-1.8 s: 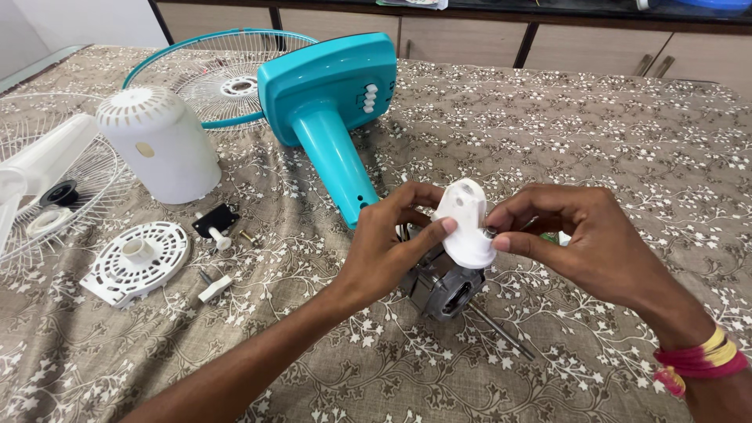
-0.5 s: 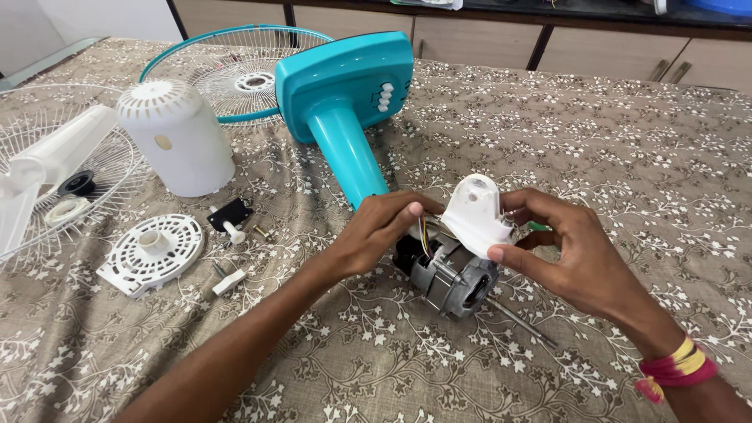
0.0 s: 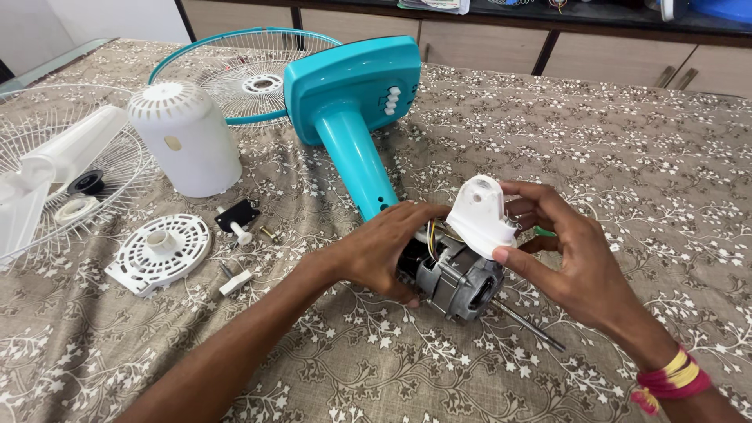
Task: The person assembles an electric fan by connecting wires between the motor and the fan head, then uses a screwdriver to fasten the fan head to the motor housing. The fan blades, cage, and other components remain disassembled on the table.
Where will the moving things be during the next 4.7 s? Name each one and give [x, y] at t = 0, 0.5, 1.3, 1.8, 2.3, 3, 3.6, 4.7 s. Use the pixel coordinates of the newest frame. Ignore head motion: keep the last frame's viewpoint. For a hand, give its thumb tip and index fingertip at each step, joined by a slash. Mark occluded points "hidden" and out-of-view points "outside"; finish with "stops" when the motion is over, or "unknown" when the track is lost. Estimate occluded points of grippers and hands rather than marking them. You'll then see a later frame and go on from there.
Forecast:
fan motor with white bracket: [463, 269] [468, 271] [474, 276] [478, 272] [477, 281] [465, 275] stops
left hand: [411, 310]/[446, 206] [439, 260]/[455, 201] [486, 264]/[487, 189] [495, 299]/[489, 190] [468, 284]/[476, 223] [416, 238]/[443, 206] [420, 252]/[432, 220] [410, 251]/[452, 219]
right hand: [497, 253]/[502, 193] [496, 270]/[515, 202] [499, 268]/[528, 198] [514, 259]/[531, 199] [571, 217]/[526, 215] [530, 241]/[510, 228] [514, 258]/[489, 238] [490, 275]/[469, 250]

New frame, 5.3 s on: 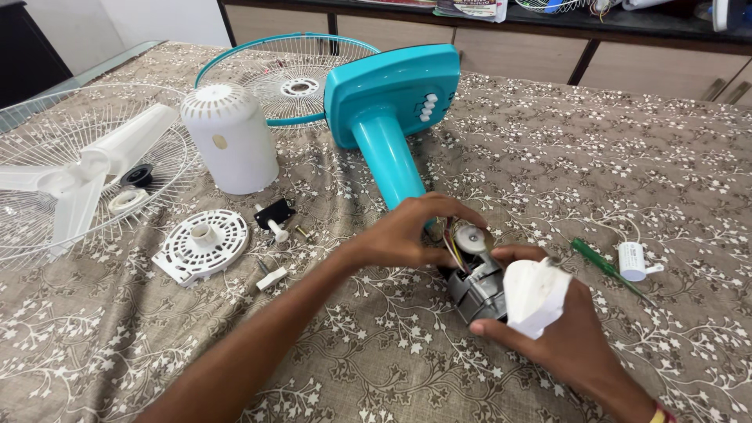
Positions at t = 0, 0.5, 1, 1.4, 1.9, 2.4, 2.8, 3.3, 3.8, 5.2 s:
teal fan base with stand: [384, 120] [384, 120] [384, 120] [384, 120] [384, 120] [384, 120] [384, 120] [384, 120] [391, 121] [376, 104]
fan motor with white bracket: [489, 289] [474, 288] [476, 272] [473, 273] [477, 258] [469, 243] [472, 252] [475, 251] [481, 253] [484, 253]
left hand: [453, 269]/[479, 224] [408, 187]/[414, 178] [442, 202]/[435, 202] [453, 211]/[442, 205] [445, 211]/[436, 199] [414, 266]/[427, 210] [409, 257]/[419, 214] [415, 251]/[433, 194] [413, 201]/[392, 191] [388, 163]/[376, 142]
right hand: [475, 330]/[495, 260] [463, 328]/[477, 262] [479, 317]/[463, 263] [474, 314]/[454, 264] [487, 294]/[468, 240] [451, 269]/[487, 232] [452, 272]/[489, 234] [460, 266]/[489, 239] [468, 268]/[512, 252] [464, 261]/[511, 250]

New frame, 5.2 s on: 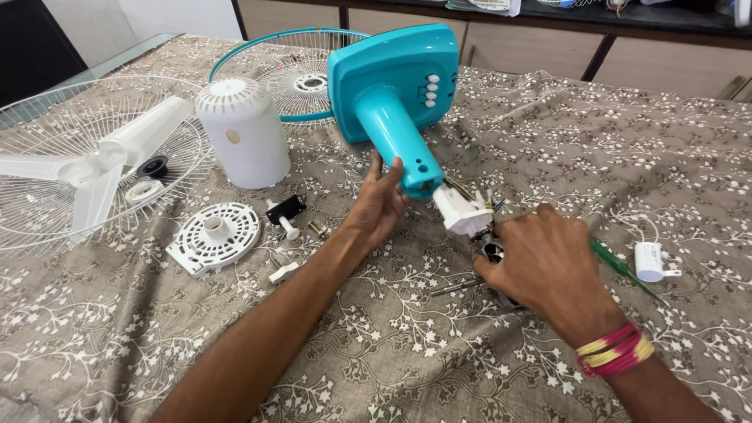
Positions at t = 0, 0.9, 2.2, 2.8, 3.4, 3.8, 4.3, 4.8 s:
teal fan base with stand: [388, 102] [390, 108] [390, 115] [388, 114] [399, 116] [395, 112] stops
fan motor with white bracket: [495, 253] [491, 252] [489, 272] [487, 264] [500, 280] [498, 281] [508, 286] [501, 272]
left hand: [400, 161]/[387, 140] [428, 186]/[390, 143] [425, 193]/[397, 169] [424, 191]/[395, 168] [414, 189]/[417, 172] [407, 180]/[414, 170] [401, 170]/[419, 168] [389, 169]/[431, 166]
right hand: [475, 261]/[522, 250] [475, 266]/[517, 253] [511, 307]/[477, 263] [514, 290]/[480, 262] [519, 264]/[473, 266] [522, 257]/[478, 250] [534, 274]/[492, 259] [514, 243]/[494, 217]

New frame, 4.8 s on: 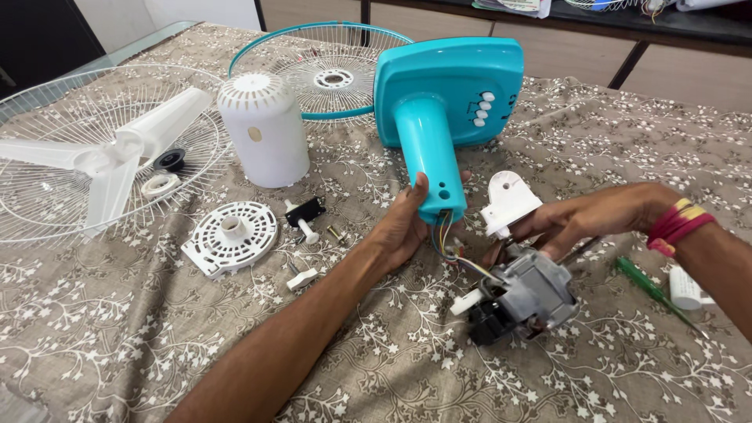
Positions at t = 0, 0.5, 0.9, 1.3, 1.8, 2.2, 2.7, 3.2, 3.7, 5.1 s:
teal fan base with stand: [435, 112] [434, 116] [434, 115] [432, 116] [434, 118] [432, 115] [382, 113] [386, 116] [406, 115] [403, 114]
fan motor with white bracket: [525, 288] [514, 279] [514, 279] [511, 287] [515, 291] [515, 294] [510, 303] [514, 306] [517, 305] [518, 299]
left hand: [419, 176]/[459, 173] [416, 172]/[454, 180] [412, 172]/[450, 179] [400, 168]/[434, 174] [399, 167]/[427, 174] [402, 168]/[416, 183] [395, 168]/[394, 181] [425, 175]/[398, 174] [473, 218]/[421, 176] [431, 181]/[421, 169]
right hand: [543, 259]/[519, 229] [510, 224]/[502, 227] [479, 215]/[486, 204] [471, 240]/[482, 211] [477, 236]/[470, 225] [475, 247]/[468, 236] [491, 244]/[483, 237] [490, 245]/[485, 236] [490, 247]/[494, 235] [508, 354]/[528, 247]

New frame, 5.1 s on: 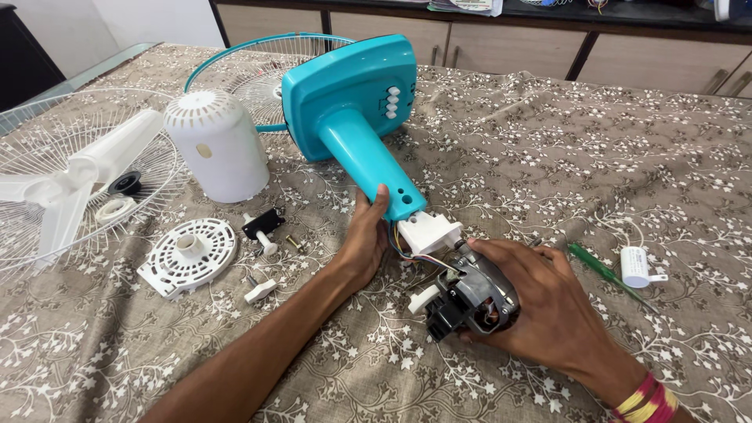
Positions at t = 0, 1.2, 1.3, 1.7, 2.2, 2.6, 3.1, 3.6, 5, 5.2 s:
left hand: [380, 184]/[376, 172] [406, 243]/[390, 184] [407, 241]/[394, 186] [394, 223]/[394, 196] [396, 196]/[398, 191] [396, 197]/[395, 199] [408, 210]/[405, 205] [423, 228]/[409, 201] [436, 249]/[405, 201] [437, 249]/[407, 202]
right hand: [463, 346]/[472, 239] [483, 286]/[475, 229] [465, 274]/[467, 220] [423, 254]/[421, 224] [432, 248]/[427, 223] [432, 251]/[459, 212] [433, 251]/[465, 204] [455, 218]/[470, 198] [539, 258]/[536, 253] [537, 271]/[535, 263]

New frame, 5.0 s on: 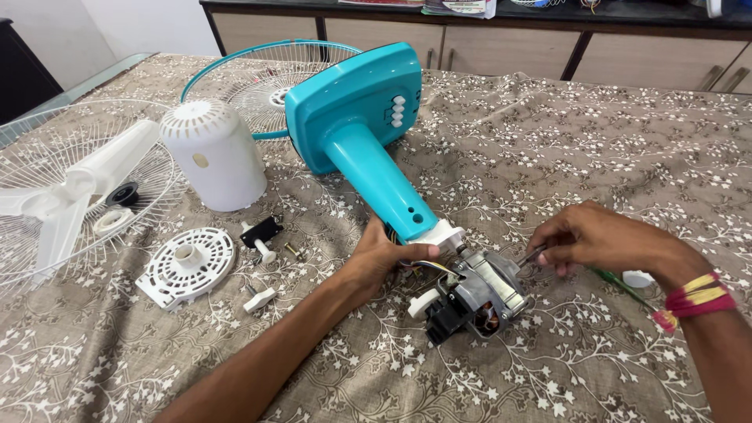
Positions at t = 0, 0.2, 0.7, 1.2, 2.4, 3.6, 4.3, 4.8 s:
teal fan base with stand: [355, 132] [354, 134] [356, 133] [358, 133] [355, 134] [342, 121] stops
left hand: [434, 257]/[402, 208] [434, 257]/[403, 209] [433, 255]/[404, 211] [433, 254]/[398, 206] [431, 252]/[399, 207] [373, 189]/[375, 186] [381, 202]/[383, 194] [348, 183]/[380, 194]
right hand: [537, 262]/[534, 257] [536, 276]/[533, 268] [529, 269]/[524, 257] [527, 259]/[523, 247] [538, 234]/[537, 222] [476, 254]/[460, 223] [483, 240]/[489, 220] [475, 337]/[452, 243]

